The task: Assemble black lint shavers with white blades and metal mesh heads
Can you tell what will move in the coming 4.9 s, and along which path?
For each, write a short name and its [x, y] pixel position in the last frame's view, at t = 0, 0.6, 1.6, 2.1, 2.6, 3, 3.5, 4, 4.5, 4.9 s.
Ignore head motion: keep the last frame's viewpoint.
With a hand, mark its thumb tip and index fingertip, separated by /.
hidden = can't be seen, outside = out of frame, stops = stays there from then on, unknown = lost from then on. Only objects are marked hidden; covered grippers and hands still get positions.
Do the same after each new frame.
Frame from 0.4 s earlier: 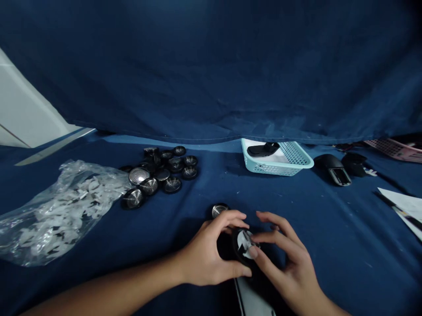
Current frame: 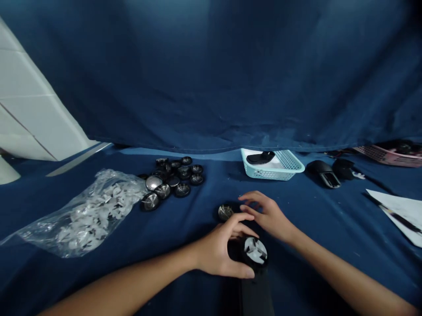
black lint shaver body: [255, 283] [254, 287] [252, 278] [252, 279] [253, 281] [254, 281] [252, 280] [251, 279] [253, 275] [260, 258]
black-rimmed metal mesh head: [225, 212] [239, 186] [250, 234] [249, 235] [249, 237] [251, 240] [251, 236] [248, 233] [246, 231] [240, 215]
left hand: [257, 289]/[254, 220] [253, 294]/[256, 231] [252, 269]/[247, 209] [253, 269]/[248, 211] [251, 269]/[248, 210] [251, 271]/[248, 210] [251, 271]/[250, 210] [251, 270]/[251, 212] [253, 262]/[247, 209] [251, 241]/[242, 201]
right hand: [242, 208]/[238, 201] [239, 203]/[227, 186] [257, 255]/[239, 226] [255, 249]/[230, 231] [258, 258]/[228, 241] [262, 252]/[230, 253] [252, 262]/[235, 236] unknown

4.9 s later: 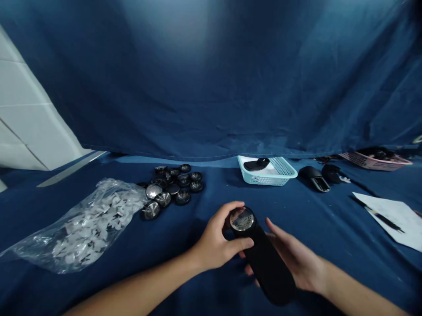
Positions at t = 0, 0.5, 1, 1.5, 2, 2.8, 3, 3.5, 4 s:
black lint shaver body: [264, 259] [281, 252] [272, 242] [275, 251] [277, 254] [275, 257] [274, 256] [281, 260] [279, 258]
black-rimmed metal mesh head: [242, 219] [255, 232] [247, 231] [254, 239] [254, 241] [255, 243] [250, 237] [258, 247] [256, 243]
left hand: [255, 243]/[245, 205] [256, 250]/[267, 222] [258, 236]/[253, 213] [267, 236]/[260, 231] [288, 290]/[301, 278] [263, 252]/[267, 225] [265, 240]/[251, 207] [274, 266]/[268, 233] [276, 261]/[263, 230]
right hand: [266, 219]/[245, 237] [280, 228]/[256, 236] [273, 265]/[271, 221] [272, 273]/[276, 230] [287, 253]/[260, 233] [279, 272]/[265, 227] [276, 286]/[266, 237] [274, 287]/[283, 248] [277, 286]/[273, 230]

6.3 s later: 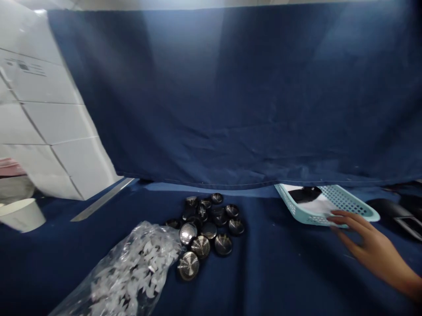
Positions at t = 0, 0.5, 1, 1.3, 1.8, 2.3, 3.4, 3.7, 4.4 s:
black lint shaver body: [305, 194] [305, 194] [369, 167] [395, 247] [345, 282] [338, 283] outside outside outside
black-rimmed metal mesh head: [236, 226] [236, 226] [236, 226] [236, 226] [236, 226] [242, 226] [289, 262] [281, 259] [281, 245]
black-rimmed metal mesh head: [223, 244] [223, 244] [223, 244] [223, 244] [223, 244] [223, 244] [223, 244] [223, 244] [253, 233]
right hand: [334, 231]/[328, 222] [311, 182]/[316, 180] [373, 164]/[367, 164] [408, 238]/[389, 215] [359, 278]/[339, 240] [354, 287]/[342, 251] [369, 296]/[341, 257] [377, 304]/[347, 262] outside/[348, 275]

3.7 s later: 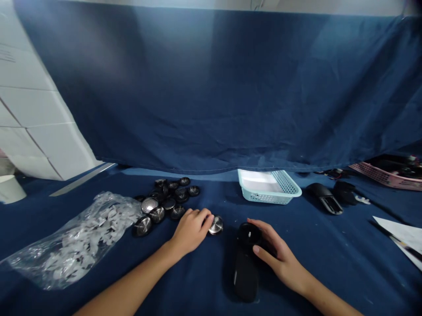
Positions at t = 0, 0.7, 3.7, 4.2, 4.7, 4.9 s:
black lint shaver body: [247, 262] [242, 279] [244, 275] stops
black-rimmed metal mesh head: [215, 226] [218, 214] stops
black-rimmed metal mesh head: [177, 212] [192, 205] [204, 224] stops
black lint shaver body: hidden hidden [269, 187] [269, 182] [265, 209] [261, 222]
left hand: [211, 216]/[211, 218] [196, 214]/[202, 200] unknown
right hand: [255, 245]/[251, 223] [252, 263]/[245, 230] [269, 186]/[264, 179] [266, 174]/[266, 171] [258, 203]/[262, 207] [255, 213]/[259, 221]

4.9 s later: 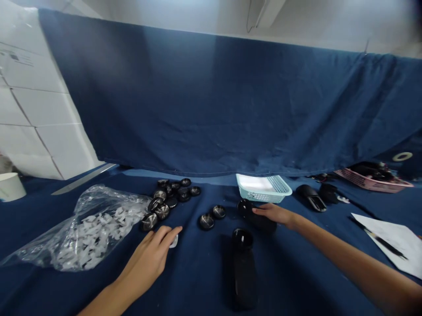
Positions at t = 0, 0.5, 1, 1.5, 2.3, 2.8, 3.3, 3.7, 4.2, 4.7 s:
black lint shaver body: [244, 268] [244, 268] [244, 268] [248, 274] [249, 275] [250, 276] [250, 275] [249, 276] stops
white shaver blade: [173, 241] [213, 225] [245, 216] [250, 229] [246, 233] [247, 231] [246, 232] [244, 234] [242, 237] [245, 238]
left hand: [167, 242]/[183, 229] [214, 224]/[212, 219] [245, 215]/[242, 214] [247, 227]/[245, 225] [242, 233]/[242, 231] [245, 234]/[245, 233] [244, 233]/[252, 233] [244, 234]/[251, 230] [235, 234]/[254, 237] [237, 237]/[249, 244]
right hand: [253, 208]/[255, 216] [258, 233]/[256, 216] [250, 251]/[248, 225] [251, 250]/[246, 229] [251, 250]/[246, 230] [250, 250]/[246, 231] [250, 250]/[245, 231] [250, 252]/[246, 232] stops

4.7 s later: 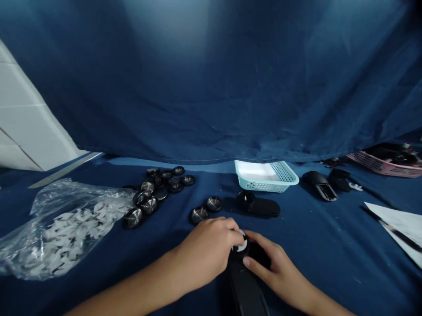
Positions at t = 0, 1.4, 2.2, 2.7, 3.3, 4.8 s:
white shaver blade: [240, 243] [239, 244] [239, 243] [237, 246] [232, 253] [238, 252]
left hand: [230, 243]/[245, 250] [228, 244]/[236, 255] [224, 245]/[239, 256] [222, 240]/[235, 244] [219, 257]/[246, 252] [228, 281]/[239, 265]
right hand: [246, 260]/[241, 233] [245, 259]/[239, 237] [245, 261]/[239, 238] [245, 261]/[239, 238] [245, 263]/[239, 245] [239, 286]/[233, 253]

